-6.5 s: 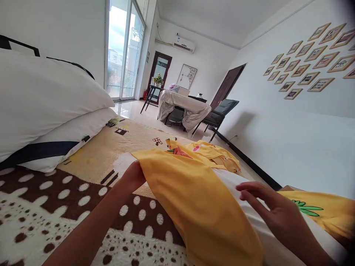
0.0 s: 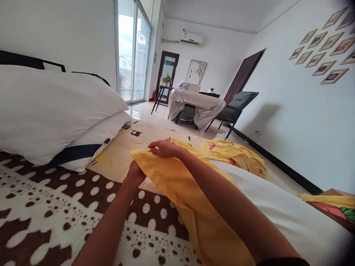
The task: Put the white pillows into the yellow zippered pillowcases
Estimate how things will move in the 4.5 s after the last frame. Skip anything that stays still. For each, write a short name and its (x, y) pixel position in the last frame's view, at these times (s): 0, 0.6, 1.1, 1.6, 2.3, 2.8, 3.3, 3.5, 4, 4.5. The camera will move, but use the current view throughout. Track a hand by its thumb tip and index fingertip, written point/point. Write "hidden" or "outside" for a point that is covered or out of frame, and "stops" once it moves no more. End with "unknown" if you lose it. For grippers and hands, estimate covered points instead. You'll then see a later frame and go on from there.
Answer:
yellow pillowcase: (191, 198) (190, 201) (190, 198) (193, 202) (194, 201) (211, 189) (212, 212) (215, 217) (219, 208) (214, 206)
white pillow: (280, 214) (280, 214) (280, 214) (280, 214) outside hidden hidden hidden outside outside
right hand: (153, 149)/(149, 149) (150, 151)/(149, 152) (158, 147)/(155, 147) (162, 149)/(161, 148) (255, 238)/(244, 227) (255, 254)/(231, 224) (256, 253)/(235, 233) (232, 203)/(220, 195) (237, 174)/(229, 175) (236, 194)/(217, 187)

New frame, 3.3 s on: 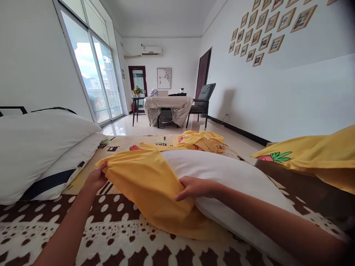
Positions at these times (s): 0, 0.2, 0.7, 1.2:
yellow pillowcase: (153, 186) (155, 189) (168, 184) (158, 183)
white pillow: (230, 194) (227, 192) (230, 184) (226, 185)
right hand: (176, 200)/(172, 195) (164, 175)/(162, 174) (175, 156)/(174, 158) (169, 169)/(164, 169)

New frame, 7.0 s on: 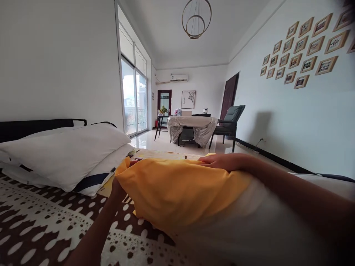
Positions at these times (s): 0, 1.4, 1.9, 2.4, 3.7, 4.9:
yellow pillowcase: (177, 191) (182, 186) (180, 193) (181, 194) (173, 202) (170, 198)
white pillow: (261, 222) (257, 210) (270, 213) (268, 215) (273, 214) (251, 215)
right hand: (198, 166)/(198, 170) (236, 147)/(239, 153) (248, 149)/(253, 157) (250, 151)/(255, 162) (169, 162)/(165, 157) (179, 167)/(185, 166)

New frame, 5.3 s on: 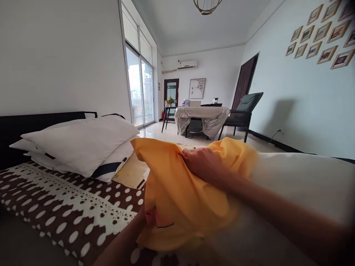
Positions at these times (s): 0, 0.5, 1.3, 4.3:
yellow pillowcase: (183, 192) (193, 183) (188, 170) (182, 178)
white pillow: (272, 211) (270, 203) (230, 182) (238, 181)
right hand: (183, 156)/(188, 161) (196, 153)/(206, 158) (204, 140)/(208, 142) (168, 156)/(174, 161)

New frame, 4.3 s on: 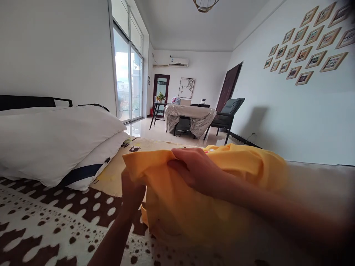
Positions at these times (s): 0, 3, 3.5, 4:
yellow pillowcase: (194, 198) (205, 173) (213, 175) (218, 186)
white pillow: (288, 214) (293, 214) (302, 219) (299, 222)
right hand: (172, 164)/(181, 173) (240, 147)/(245, 158) unknown

